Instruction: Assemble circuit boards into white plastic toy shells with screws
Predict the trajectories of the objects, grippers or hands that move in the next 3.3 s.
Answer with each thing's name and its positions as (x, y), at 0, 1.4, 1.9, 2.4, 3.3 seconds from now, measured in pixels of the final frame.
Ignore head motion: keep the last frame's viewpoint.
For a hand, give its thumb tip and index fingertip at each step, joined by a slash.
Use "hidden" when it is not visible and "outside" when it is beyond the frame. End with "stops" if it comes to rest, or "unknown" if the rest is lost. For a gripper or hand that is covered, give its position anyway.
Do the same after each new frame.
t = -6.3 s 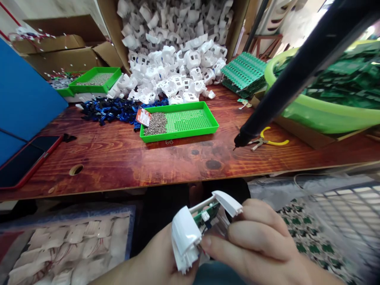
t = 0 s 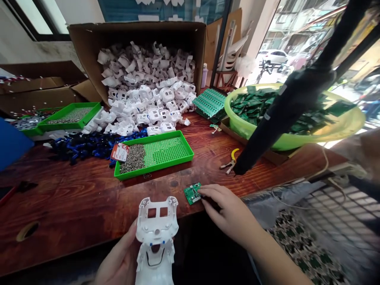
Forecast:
white plastic toy shell: (157, 239) hidden (228, 245) (171, 240) (100, 202)
wide green circuit board: (193, 193) hidden (226, 217) (169, 206) (105, 183)

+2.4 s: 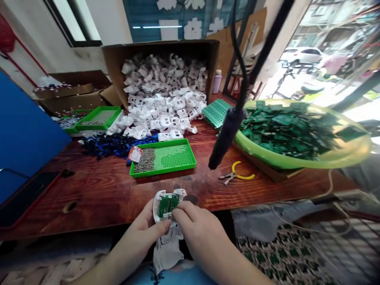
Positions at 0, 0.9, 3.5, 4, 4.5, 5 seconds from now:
white plastic toy shell: (167, 230) (121, 194) (135, 187) (122, 193) (98, 204) (87, 214)
wide green circuit board: (169, 204) (124, 180) (140, 176) (125, 179) (98, 187) (90, 198)
left hand: (171, 215)/(172, 194) (124, 180)/(124, 174) unknown
right hand: (181, 222)/(174, 218) (130, 181)/(131, 177) (142, 175)/(147, 179) (129, 178)/(129, 177) (120, 163)/(125, 162) (120, 157)/(123, 155)

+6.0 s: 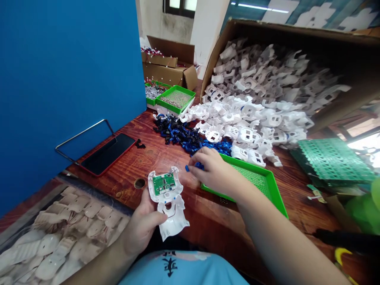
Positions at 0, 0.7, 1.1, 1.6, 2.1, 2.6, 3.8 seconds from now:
white plastic toy shell: (168, 201) (188, 195) (193, 202) (193, 203) (197, 204) (194, 201) (192, 204)
wide green circuit board: (164, 184) (180, 180) (189, 183) (191, 183) (194, 183) (190, 181) (190, 183)
small blue plastic insert: (192, 167) (193, 199) (193, 208) stops
left hand: (170, 211)/(163, 181) (196, 211)/(182, 187) (195, 213)/(192, 184) (198, 220)/(192, 184) (199, 219)/(197, 182) (197, 217)/(195, 187) (192, 213)/(190, 187)
right hand: (190, 168)/(191, 169) (200, 204)/(197, 201) (203, 210)/(198, 209) (199, 213)/(195, 210) (203, 220)/(197, 211) (206, 213)/(196, 207) (263, 230)/(252, 212)

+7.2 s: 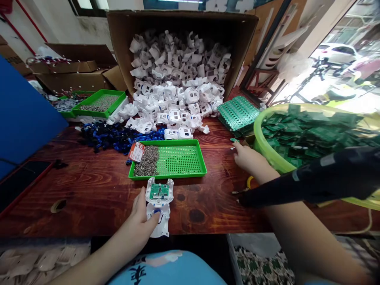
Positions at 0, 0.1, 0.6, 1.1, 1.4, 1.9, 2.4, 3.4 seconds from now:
narrow green circuit board with wires: hidden hidden hidden (195, 214) (141, 210) (133, 221) (133, 226) (135, 232)
left hand: (157, 207)/(143, 187) (155, 215)/(144, 189) (138, 213)/(135, 186) (149, 235)/(160, 211) (137, 224)/(147, 212) (127, 232)/(141, 216) (120, 232)/(129, 215) (116, 233)/(131, 219)

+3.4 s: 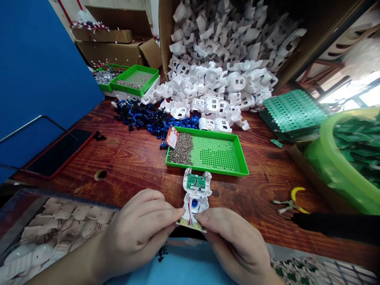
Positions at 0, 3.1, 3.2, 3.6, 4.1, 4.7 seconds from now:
narrow green circuit board with wires: (191, 225) hidden (216, 187) (199, 171) (181, 186) (180, 194)
small black plastic bracket: hidden (116, 127) (119, 133) (171, 184) (174, 191) (172, 194)
left hand: (167, 219)/(191, 212) (117, 130)/(116, 129) (121, 138)/(118, 134) (164, 191)/(165, 184) (172, 196)/(173, 179) (170, 197)/(176, 190)

